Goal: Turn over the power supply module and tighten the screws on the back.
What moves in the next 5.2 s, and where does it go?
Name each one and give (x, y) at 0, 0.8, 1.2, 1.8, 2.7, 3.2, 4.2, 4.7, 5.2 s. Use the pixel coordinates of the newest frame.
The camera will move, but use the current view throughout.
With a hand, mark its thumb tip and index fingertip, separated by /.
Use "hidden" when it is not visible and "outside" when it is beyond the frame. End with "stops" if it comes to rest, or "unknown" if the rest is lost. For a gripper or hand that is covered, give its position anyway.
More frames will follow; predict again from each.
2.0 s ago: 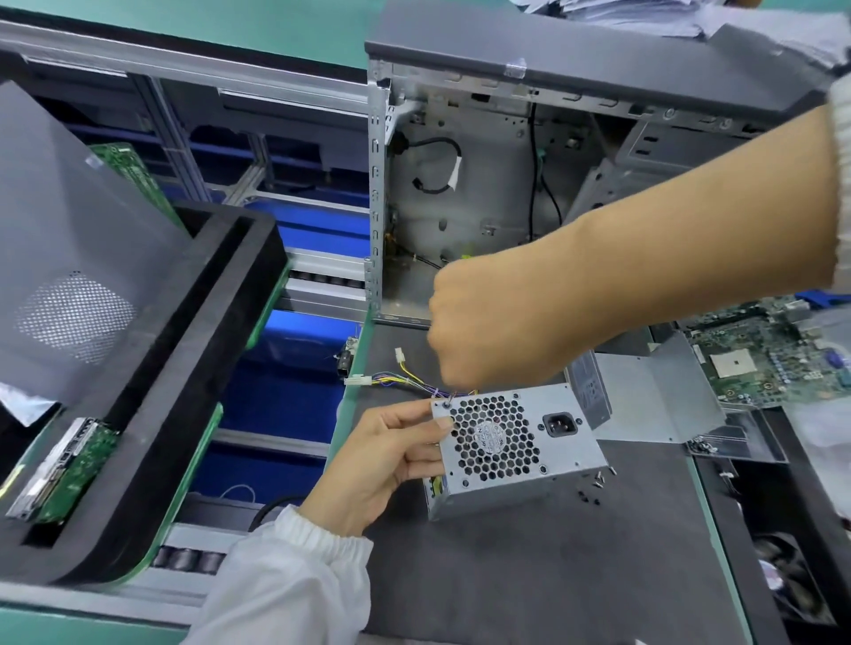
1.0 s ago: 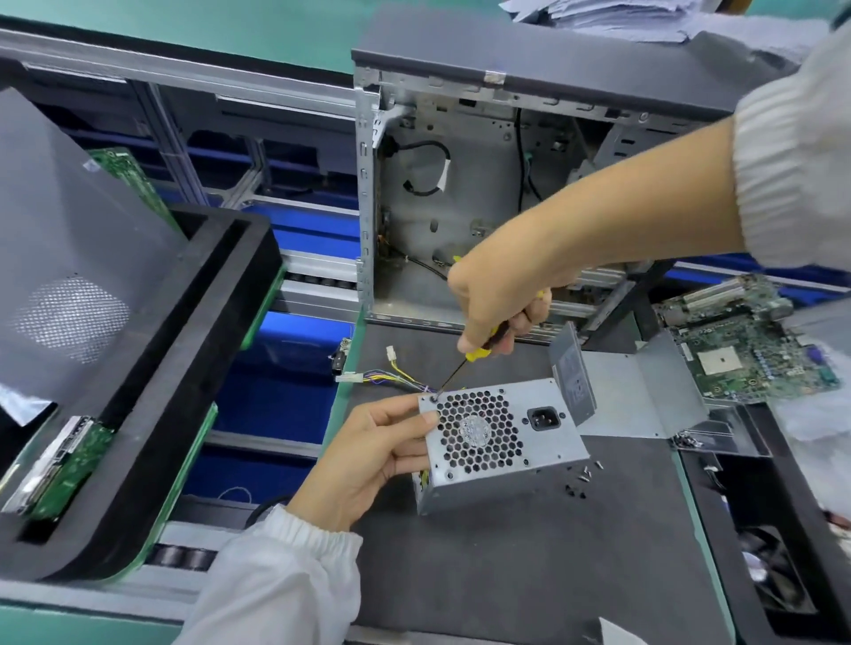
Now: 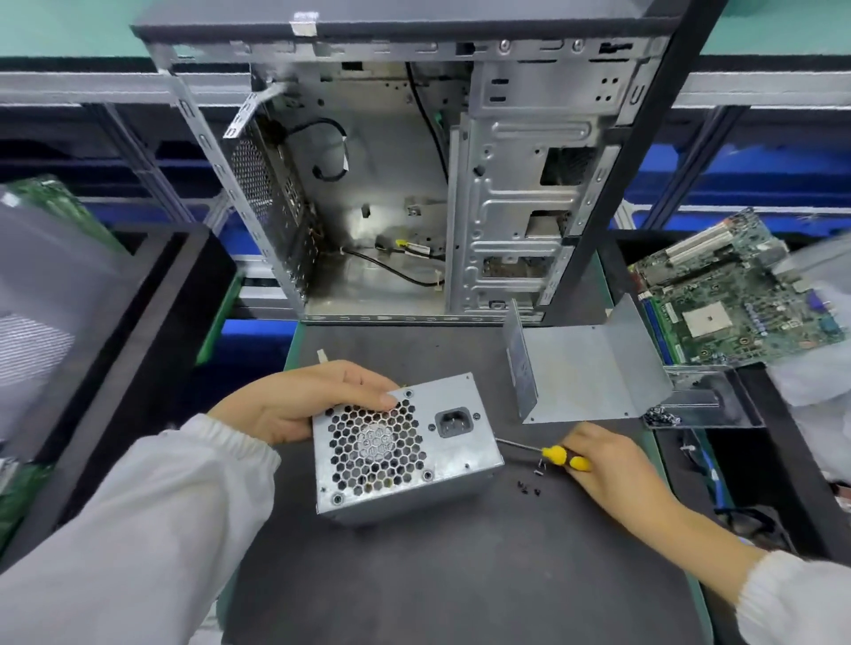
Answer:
yellow and black screwdriver: (549, 453) (410, 371) (416, 392) (415, 412) (465, 360) (459, 359) (411, 356) (415, 356) (414, 341)
left hand: (396, 409)/(419, 414) (393, 409)/(414, 405) (397, 407)/(415, 411) (405, 394)/(427, 384) (404, 398)/(428, 386) (403, 398)/(426, 388) (396, 403)/(422, 390) (396, 408)/(417, 401) (395, 406)/(416, 401)
right hand: (569, 464)/(560, 457) (404, 389)/(399, 381) (425, 394)/(413, 391) (431, 418)/(404, 398) (457, 366)/(468, 356) (450, 364)/(461, 356) (414, 307)/(432, 308) (400, 351)/(418, 312) (414, 346)/(394, 292)

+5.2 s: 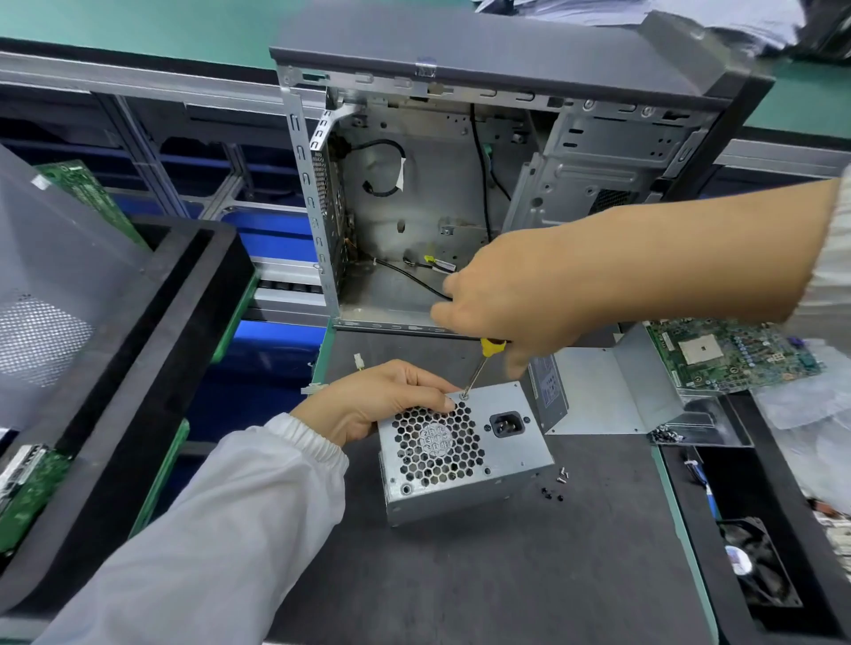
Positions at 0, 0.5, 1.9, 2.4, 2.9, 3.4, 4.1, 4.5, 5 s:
yellow and black screwdriver: (491, 348) (500, 347) (477, 361) (506, 357) (569, 470) (567, 475) (513, 460) (506, 479) (509, 497)
left hand: (448, 410)/(469, 405) (449, 411)/(467, 405) (451, 409)/(469, 403) (447, 413)/(465, 407) (431, 391)/(440, 376) (400, 426)/(414, 416) (402, 447)/(387, 501) (395, 446)/(381, 458) (492, 474)/(490, 463)
right hand: (488, 353)/(477, 304) (505, 379)/(513, 329) (530, 285)/(538, 306) (496, 355)/(527, 380) (549, 486)/(572, 494) (554, 485)/(563, 486) (490, 466)/(493, 464) (499, 475)/(494, 469) (500, 484)/(490, 468)

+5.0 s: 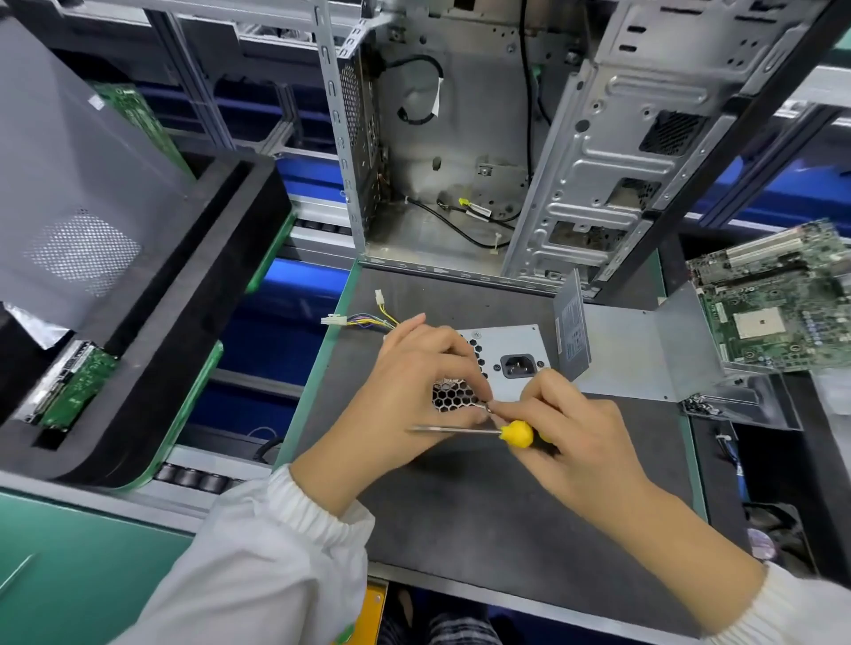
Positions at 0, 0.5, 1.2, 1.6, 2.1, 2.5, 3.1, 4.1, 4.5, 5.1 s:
silver power supply module: (479, 378) (485, 375) (483, 384) (482, 384) (481, 387) (479, 384) (481, 389) (479, 402) (474, 404) (470, 410)
yellow and black screwdriver: (508, 432) (535, 448) (592, 384) (574, 387) (524, 377) (528, 378) (525, 365) (539, 365) (509, 365) (515, 374)
left hand: (493, 408)/(493, 397) (492, 406)/(496, 388) (499, 408)/(501, 402) (497, 406)/(500, 401) (492, 404)/(497, 399) (504, 413)/(497, 397) (543, 399)/(524, 374) (529, 386)/(506, 378) (519, 382)/(506, 384) (517, 381)/(528, 378)
right hand: (500, 418)/(493, 403) (524, 450)/(486, 412) (603, 397)/(571, 385) (572, 383)/(591, 381) (577, 304)/(570, 321) (571, 334)/(549, 331) (523, 336)/(554, 327) (532, 333)/(599, 342) (538, 317)/(532, 306) (565, 293)/(576, 304)

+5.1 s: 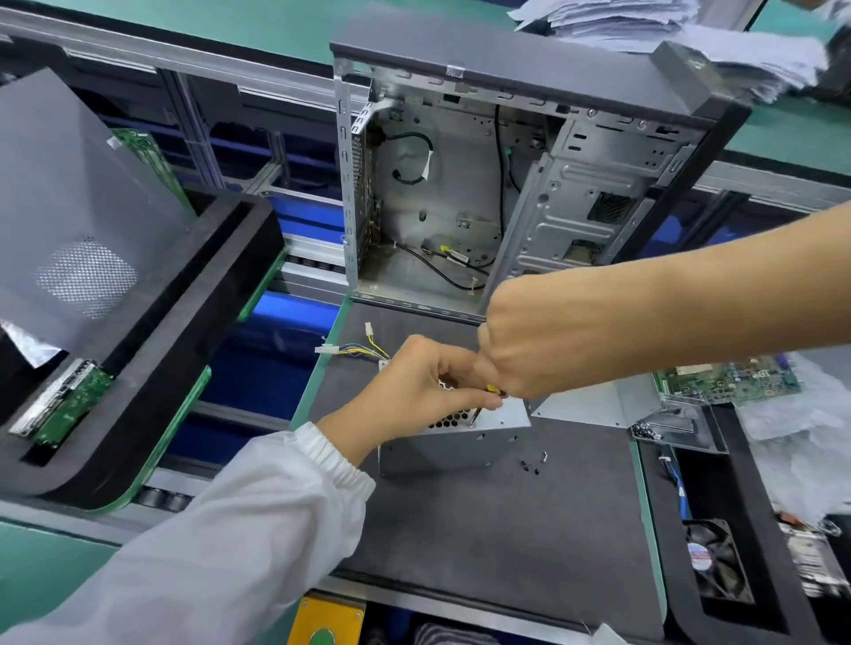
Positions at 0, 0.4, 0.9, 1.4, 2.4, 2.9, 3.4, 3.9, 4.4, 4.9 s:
silver power supply module: (455, 420) (454, 418) (455, 409) (458, 402) (452, 411) (452, 411) (446, 400) (449, 399) (446, 404) (445, 408)
yellow and black screwdriver: (492, 388) (514, 382) (520, 389) (555, 445) (503, 328) (418, 384) (404, 412) (399, 466) (407, 407) (469, 396)
left hand: (493, 398)/(502, 393) (505, 400)/(500, 398) (452, 412)/(458, 400) (452, 440)/(467, 425) (449, 350)/(471, 375) (384, 404)/(380, 428) (391, 414)/(394, 421) (395, 420)/(391, 425) (401, 435)/(395, 420) (402, 436)/(391, 422)
right hand: (530, 326)/(538, 335) (499, 363)/(552, 382) (518, 392)/(567, 399) (546, 460)/(557, 469) (462, 354)/(456, 355) (401, 407)/(406, 409) (403, 422)/(405, 420) (425, 466)/(401, 434) (404, 426)/(400, 422) (474, 407)/(470, 393)

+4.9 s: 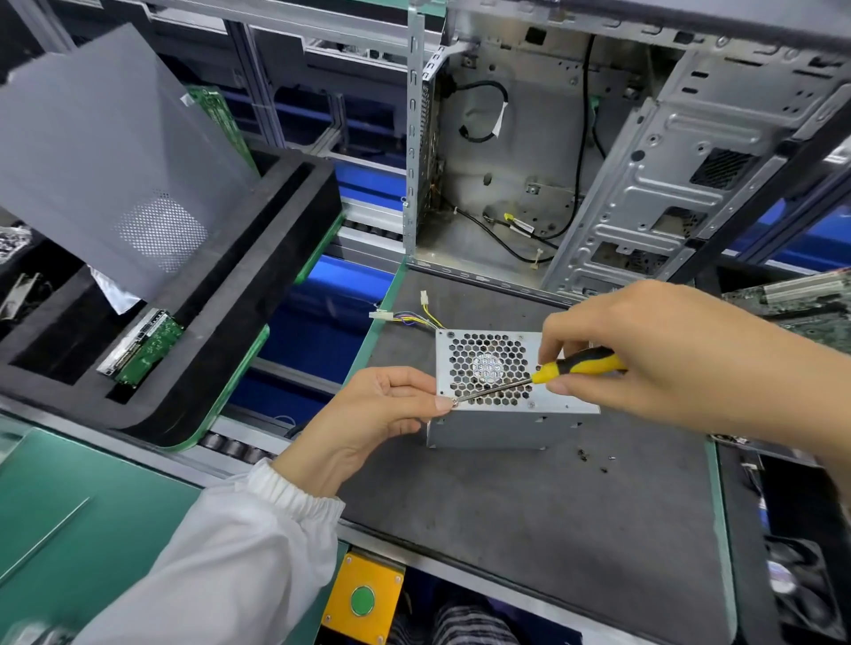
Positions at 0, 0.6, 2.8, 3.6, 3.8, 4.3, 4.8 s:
silver power supply module: (508, 386) (506, 385) (509, 395) (512, 392) (508, 392) (488, 386) (539, 420)
yellow and black screwdriver: (543, 375) (526, 374) (465, 375) (477, 357) (479, 353) (486, 374) (651, 311)
small silver screw: (453, 403) (453, 401) (452, 401) (451, 399) (450, 399) (438, 393) hidden
left hand: (458, 411)/(447, 396) (452, 407)/(447, 393) (453, 405)/(446, 398) (453, 405)/(444, 397) (449, 400)/(441, 398) (454, 387)/(436, 393) (488, 381)/(455, 397)
right hand: (549, 388)/(543, 372) (525, 381)/(526, 367) (483, 334)/(523, 299) unknown

